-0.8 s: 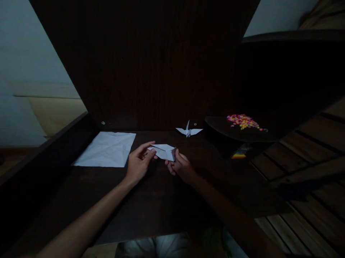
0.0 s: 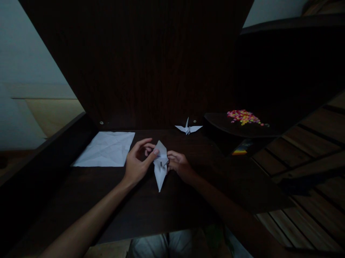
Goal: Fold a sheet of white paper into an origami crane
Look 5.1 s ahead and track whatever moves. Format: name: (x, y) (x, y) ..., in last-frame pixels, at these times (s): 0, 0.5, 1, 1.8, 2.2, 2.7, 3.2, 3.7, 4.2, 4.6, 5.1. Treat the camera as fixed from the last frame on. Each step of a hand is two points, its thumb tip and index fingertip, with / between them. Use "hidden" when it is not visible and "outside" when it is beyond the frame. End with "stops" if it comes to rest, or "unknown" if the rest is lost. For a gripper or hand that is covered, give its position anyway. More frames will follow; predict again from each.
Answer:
folded white origami paper: (161, 163) (165, 158) (165, 157) (165, 158) (169, 162) (168, 162) (167, 160) (170, 159) (168, 161) (167, 165) (167, 169)
left hand: (157, 152)/(151, 139) (161, 154)/(158, 156) (162, 157)/(161, 158) (162, 156)/(159, 156) (167, 162)/(164, 153) (165, 160)/(164, 160) (164, 158)/(163, 154) (167, 159)/(164, 160) (163, 157)/(161, 158) (162, 157)/(161, 157) (159, 157)/(161, 156)
right hand: (164, 162)/(163, 158) (172, 153)/(168, 156) (168, 155)/(167, 155) (168, 154)/(169, 155) (165, 157)/(165, 157) (164, 159)/(165, 156) (167, 158)/(170, 157) (168, 154)/(171, 158) (171, 156)/(171, 159) (171, 157)/(170, 160) (171, 158)/(166, 157)

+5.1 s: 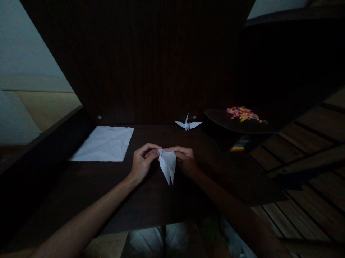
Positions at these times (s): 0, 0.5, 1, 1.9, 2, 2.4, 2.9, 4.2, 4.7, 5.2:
folded white origami paper: (168, 163) (166, 162) (169, 161) (169, 161) (169, 161) (168, 159) (161, 146) (160, 149) (161, 151) (162, 155)
left hand: (160, 152)/(161, 151) (164, 149)/(164, 151) (165, 151)/(164, 152) (167, 155)/(164, 156) (167, 154)/(164, 155) (165, 152)/(162, 154) (156, 143)/(154, 145) (161, 148)/(161, 143) (161, 148)/(161, 145) (165, 155)/(165, 152)
right hand: (171, 153)/(166, 152) (172, 151)/(164, 151) (175, 147)/(169, 147) (172, 149)/(169, 151) (171, 149)/(168, 151) (166, 153)/(166, 152) (164, 155)/(164, 150) (170, 148)/(168, 145) stops

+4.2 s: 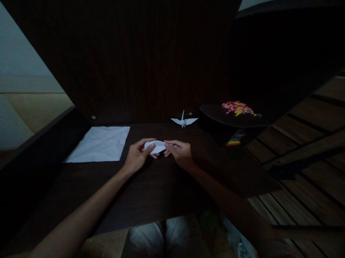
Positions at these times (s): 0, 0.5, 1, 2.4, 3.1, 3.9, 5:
folded white origami paper: (156, 147) (157, 148) (158, 153) (163, 165) (159, 154) (159, 145) (158, 153)
left hand: (157, 146)/(156, 141) (156, 145)/(156, 142) (160, 152)/(161, 149) (165, 162)/(165, 163) (160, 152)/(160, 153) (158, 149)/(156, 144) (154, 147)/(157, 149)
right hand: (165, 145)/(164, 143) (166, 144)/(165, 144) (166, 145)/(166, 145) (164, 146)/(167, 155) (160, 150)/(163, 155) (162, 145)/(163, 145) (161, 154)/(163, 153)

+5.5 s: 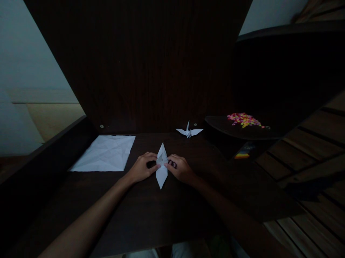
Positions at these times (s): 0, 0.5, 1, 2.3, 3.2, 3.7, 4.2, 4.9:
folded white origami paper: (162, 166) (165, 158) (169, 149) (167, 153) stops
left hand: (161, 166)/(162, 164) (156, 166)/(163, 156) (162, 158)/(162, 160) (164, 161)/(166, 151) (162, 157)/(159, 155) (163, 158)/(162, 149) (162, 159)/(160, 156) (161, 159)/(158, 147)
right hand: (165, 165)/(167, 166) (168, 159)/(169, 158) (173, 155)/(176, 142) (172, 160)/(170, 149) (172, 156)/(172, 151) (173, 156)/(172, 151) (174, 157)/(171, 156) (172, 158)/(172, 148)

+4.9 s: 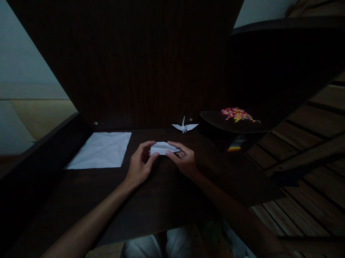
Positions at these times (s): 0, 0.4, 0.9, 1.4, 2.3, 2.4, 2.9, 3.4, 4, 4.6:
folded white origami paper: (162, 148) (161, 150) (162, 152) (162, 157) (158, 158) (158, 156) (157, 153) (158, 152) (158, 151) (157, 155)
left hand: (158, 154)/(154, 143) (157, 157)/(155, 149) (159, 158)/(155, 150) (160, 158)/(159, 155) (159, 153)/(156, 147) (157, 150)/(154, 145) (158, 152)/(155, 145) (158, 152)/(151, 136) (157, 151)/(153, 141) (156, 150)/(154, 145)
right hand: (168, 153)/(168, 143) (167, 153)/(170, 149) (168, 156)/(167, 157) (166, 160)/(165, 160) (160, 163)/(165, 157) (159, 165)/(162, 160) (162, 156)/(161, 157) (168, 151)/(164, 151) (168, 150)/(165, 148) (167, 153)/(167, 144)

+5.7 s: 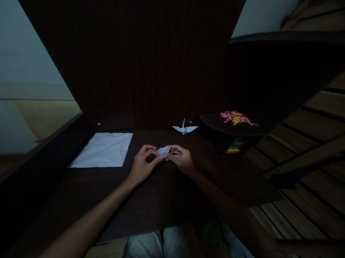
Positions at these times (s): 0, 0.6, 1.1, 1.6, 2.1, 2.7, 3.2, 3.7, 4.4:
left hand: (162, 157)/(160, 157) (160, 154)/(161, 156) (158, 152)/(161, 157) (162, 157)/(159, 146) (162, 155)/(159, 149) (162, 157)/(162, 154) (160, 157)/(160, 156) (162, 157)/(160, 152) (164, 160)/(162, 151)
right hand: (166, 155)/(165, 148) (165, 155)/(166, 150) (162, 162)/(167, 152) (169, 153)/(171, 151) (166, 157)/(168, 149) (166, 156)/(166, 156) (169, 155)/(166, 154) (166, 155)/(167, 151) (167, 154)/(169, 151)

